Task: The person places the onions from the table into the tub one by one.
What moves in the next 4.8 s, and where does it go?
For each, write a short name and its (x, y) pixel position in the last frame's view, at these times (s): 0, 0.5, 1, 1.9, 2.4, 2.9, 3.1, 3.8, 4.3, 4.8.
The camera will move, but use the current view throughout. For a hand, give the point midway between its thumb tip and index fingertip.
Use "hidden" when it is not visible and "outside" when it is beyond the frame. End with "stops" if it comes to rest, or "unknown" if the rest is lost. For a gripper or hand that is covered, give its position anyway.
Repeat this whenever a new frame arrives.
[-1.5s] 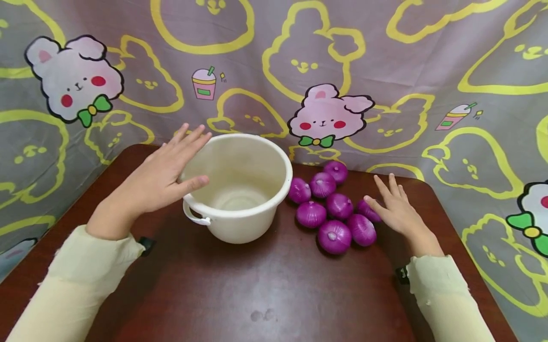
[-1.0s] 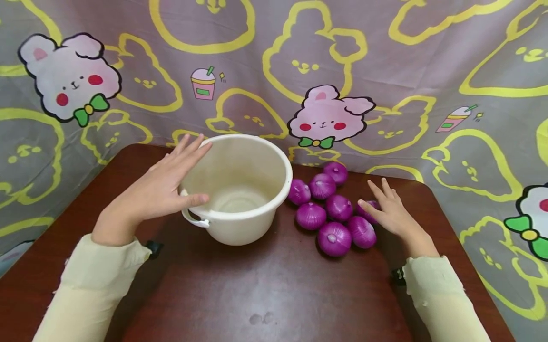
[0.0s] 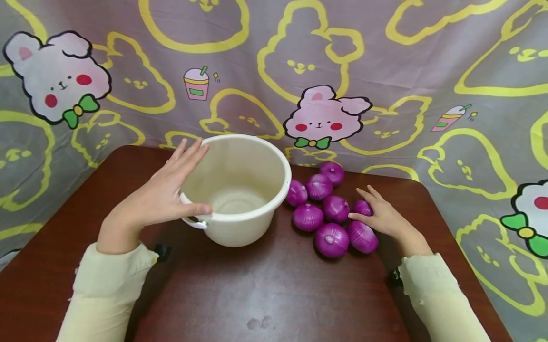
purple onion: (363, 209) (363, 209) (363, 209) (363, 211) (363, 209) (365, 205) (365, 204) (363, 198) (363, 197) (362, 193)
right hand: (354, 202) (353, 206) (351, 209) (353, 210) (354, 208) (356, 205) (355, 204) (352, 195) (352, 193) (351, 189)

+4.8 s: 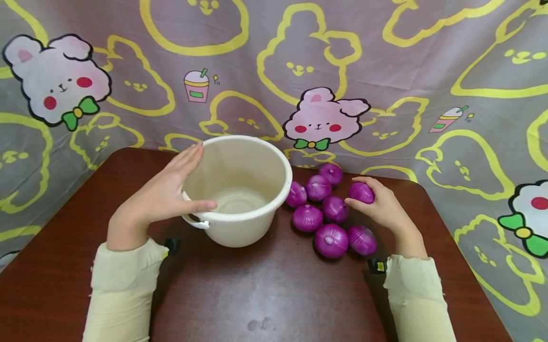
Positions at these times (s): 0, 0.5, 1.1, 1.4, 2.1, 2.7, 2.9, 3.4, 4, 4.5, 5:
purple onion: (361, 194) (361, 190) (355, 187) (349, 186) (339, 181) (334, 179) (334, 178) (331, 175) (325, 171) (310, 171) (300, 168)
right hand: (350, 190) (349, 186) (342, 182) (337, 182) (327, 177) (323, 176) (322, 174) (317, 171) (310, 167) (294, 167) (283, 167)

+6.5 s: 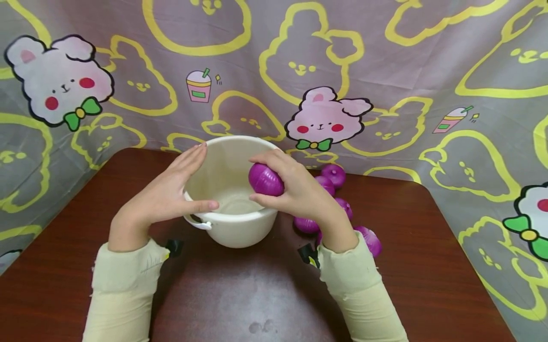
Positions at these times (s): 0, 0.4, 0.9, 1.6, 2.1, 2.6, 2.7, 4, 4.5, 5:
purple onion: (266, 180) (260, 183) (255, 184) (253, 209) stops
right hand: (249, 181) (241, 183) (237, 186) (237, 183) (237, 183) (237, 186) (238, 186) (268, 188) (279, 183) (290, 181)

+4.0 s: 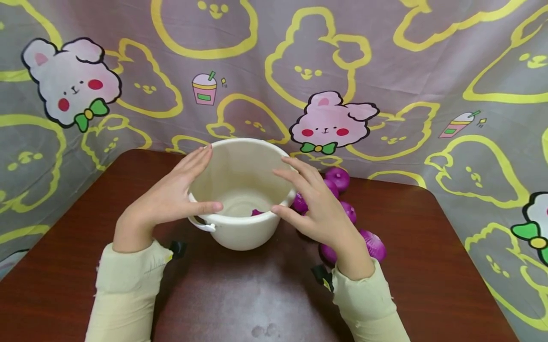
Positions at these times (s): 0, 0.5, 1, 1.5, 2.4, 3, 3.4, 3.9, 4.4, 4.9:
right hand: (273, 191) (284, 187) (295, 185) (307, 178) (327, 168) (331, 167) (331, 167) (353, 165) (364, 167) (373, 174)

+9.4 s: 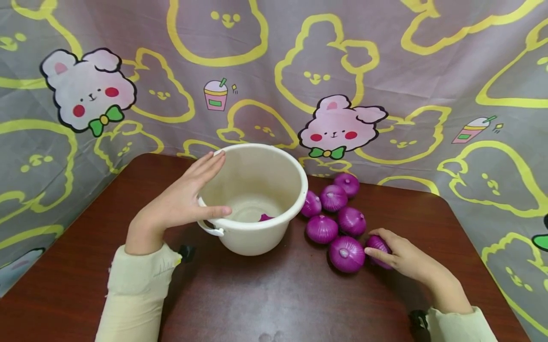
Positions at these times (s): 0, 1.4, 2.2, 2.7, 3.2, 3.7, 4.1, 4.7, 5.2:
purple onion: (379, 251) (377, 239) (372, 227) (368, 214) (365, 207) (368, 203) (367, 204) (365, 204) (363, 207)
right hand: (366, 244) (364, 236) (360, 224) (357, 211) (354, 203) (358, 199) (355, 199) (351, 202) (349, 203)

